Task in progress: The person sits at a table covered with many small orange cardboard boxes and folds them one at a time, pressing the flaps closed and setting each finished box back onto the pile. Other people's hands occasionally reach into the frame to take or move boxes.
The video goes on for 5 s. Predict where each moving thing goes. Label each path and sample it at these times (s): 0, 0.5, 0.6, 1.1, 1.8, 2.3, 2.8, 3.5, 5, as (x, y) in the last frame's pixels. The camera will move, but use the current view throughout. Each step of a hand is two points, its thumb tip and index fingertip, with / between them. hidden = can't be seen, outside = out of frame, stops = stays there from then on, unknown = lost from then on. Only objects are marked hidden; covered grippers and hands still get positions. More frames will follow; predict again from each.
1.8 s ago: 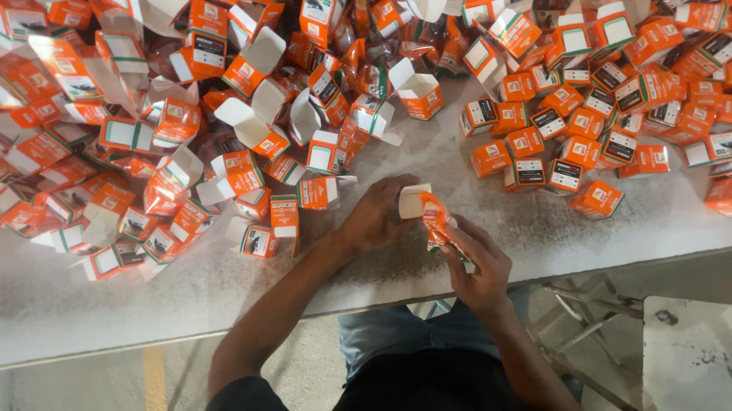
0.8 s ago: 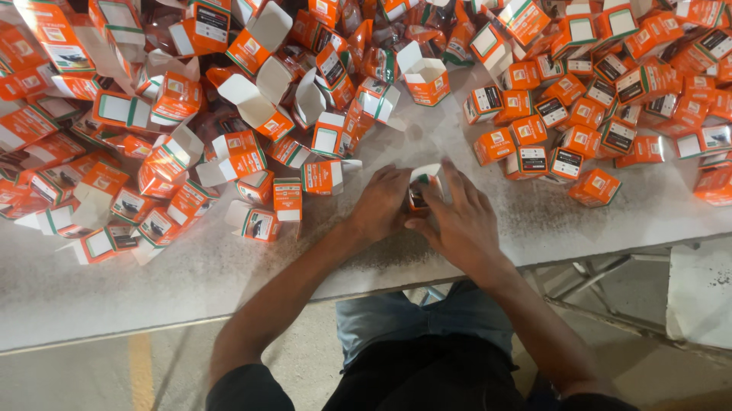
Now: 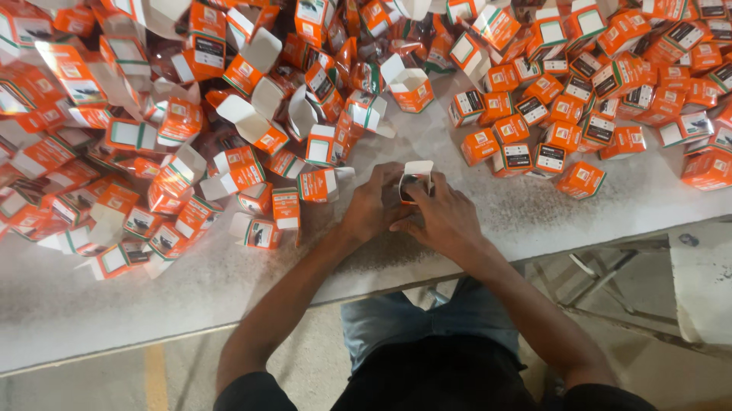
small orange cardboard box: (414, 188) (414, 179) (415, 178) (414, 179) (415, 179) (477, 159) (482, 174) stops
small orange cardboard box: (366, 112) (366, 112) (366, 112) (366, 112) (366, 112) (366, 112) (374, 129) (359, 260) (406, 206)
orange plastic packet: (348, 135) (348, 135) (348, 135) (348, 135) (348, 135) (348, 135) (348, 135) (343, 126) (413, 195)
left hand: (413, 208)/(397, 169) (406, 203)/(414, 173) (403, 204)/(411, 176) (406, 199)/(407, 183) (407, 212)/(406, 199) (360, 182)/(362, 169) (394, 241)/(370, 202) (333, 243)/(341, 240) (416, 226)/(406, 162)
right hand: (401, 228)/(410, 191) (416, 206)/(418, 174) (417, 204)/(417, 174) (421, 200)/(428, 187) (422, 205)/(419, 192) (444, 180)/(442, 161) (389, 143)/(390, 139) (340, 150)/(345, 105) (416, 219)/(419, 202)

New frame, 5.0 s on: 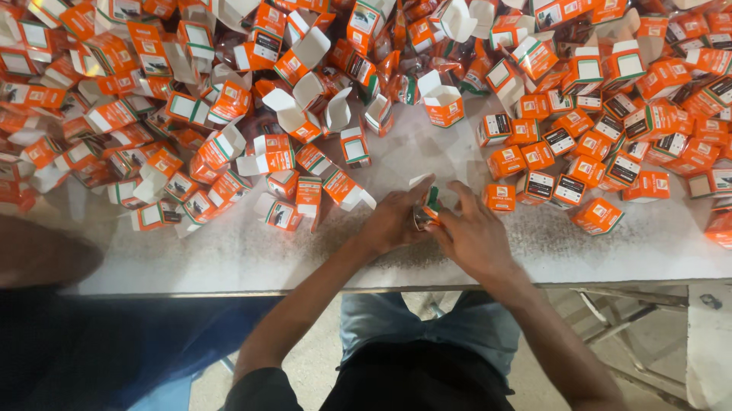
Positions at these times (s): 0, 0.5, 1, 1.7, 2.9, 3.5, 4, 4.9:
small orange cardboard box: (423, 216) (424, 211) (422, 204) (408, 173) (418, 190) (415, 185) (452, 158) (452, 158)
small orange cardboard box: (343, 190) (343, 190) (343, 190) (343, 190) (343, 190) (343, 190) (357, 227) (412, 231)
left hand: (430, 237)/(430, 175) (432, 233)/(435, 178) (432, 228)/(429, 173) (401, 192)/(406, 166) (410, 204)/(412, 189) (406, 206)/(413, 191) (370, 221)/(361, 221) (427, 249)/(415, 193)
right hand: (430, 229)/(436, 214) (426, 214)/(435, 202) (413, 242)/(425, 206) (418, 195)/(415, 166) (429, 198)/(423, 181) (426, 207)/(419, 193) (405, 155)/(394, 132) (446, 242)/(453, 212)

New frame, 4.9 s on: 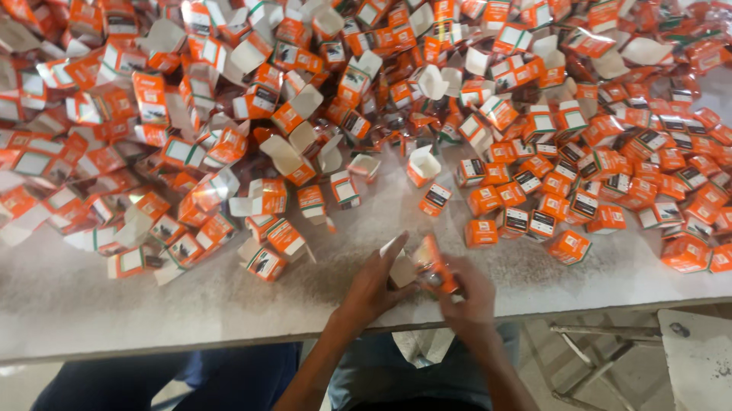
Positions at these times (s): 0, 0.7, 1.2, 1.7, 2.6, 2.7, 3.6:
small orange cardboard box: (403, 269) (391, 268) (409, 252) (414, 240) stops
orange plastic packet: (435, 265) (400, 264) (431, 248) (418, 240) (417, 244) (416, 246) hidden
left hand: (416, 289)/(403, 233) (404, 292)/(386, 233) (415, 286)/(390, 225) (413, 273)/(404, 208) (406, 277)/(411, 219) (415, 274)/(410, 218) (406, 267)/(408, 234)
right hand: (434, 280)/(439, 250) (408, 287)/(409, 263) (432, 254)/(440, 240) (419, 265)/(424, 239) (415, 280)/(416, 247) (407, 281)/(413, 244) (416, 273)/(416, 241)

